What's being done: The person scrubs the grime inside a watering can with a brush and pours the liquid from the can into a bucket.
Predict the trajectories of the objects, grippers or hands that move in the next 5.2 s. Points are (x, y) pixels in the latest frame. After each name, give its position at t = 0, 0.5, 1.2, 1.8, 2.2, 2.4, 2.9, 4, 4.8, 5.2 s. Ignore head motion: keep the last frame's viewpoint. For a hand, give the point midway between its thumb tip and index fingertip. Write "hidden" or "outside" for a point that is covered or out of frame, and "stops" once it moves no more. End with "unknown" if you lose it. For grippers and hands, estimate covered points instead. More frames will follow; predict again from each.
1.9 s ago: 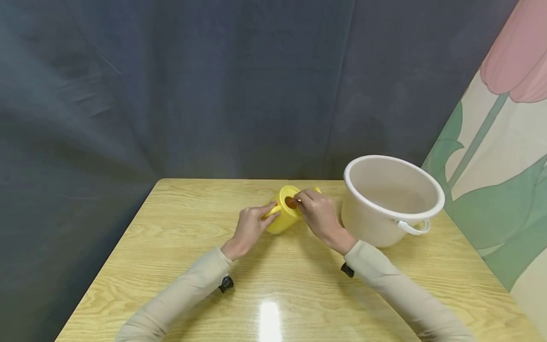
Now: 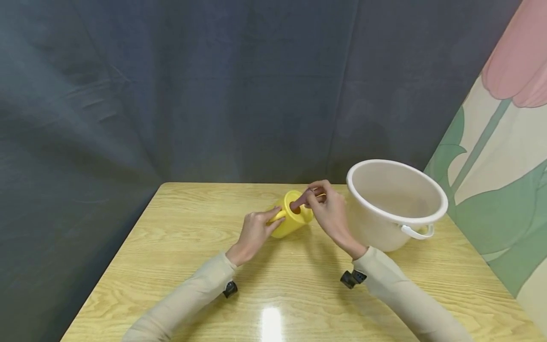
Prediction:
purple scrub brush: (297, 203) (298, 207) (299, 206) (300, 207) (300, 209) (299, 209) (307, 200) (310, 198) (319, 197) (321, 202)
right hand: (314, 189) (307, 195) (313, 191) (311, 193) (311, 198) (309, 200) (325, 187) (334, 186) (341, 187) (346, 197)

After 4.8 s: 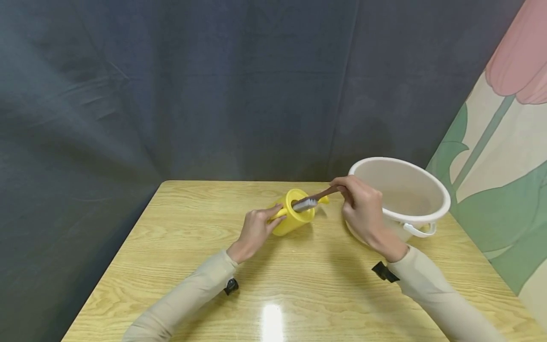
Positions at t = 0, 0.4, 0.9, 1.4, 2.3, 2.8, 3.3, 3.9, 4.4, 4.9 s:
purple scrub brush: (320, 196) (323, 201) (324, 207) (323, 217) (321, 220) (325, 222) (333, 226) (337, 235) (338, 239) (334, 239)
right hand: (343, 185) (348, 195) (344, 211) (344, 229) (335, 235) (337, 235) (343, 241) (347, 251) stops

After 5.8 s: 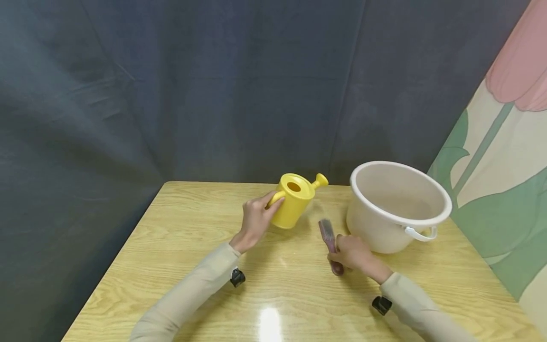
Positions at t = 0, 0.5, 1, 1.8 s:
yellow watering can: (291, 201) (291, 199) (290, 199) (300, 190)
left hand: (289, 198) (288, 195) (287, 196) (297, 186)
right hand: (340, 256) (347, 247) (356, 237) (410, 206)

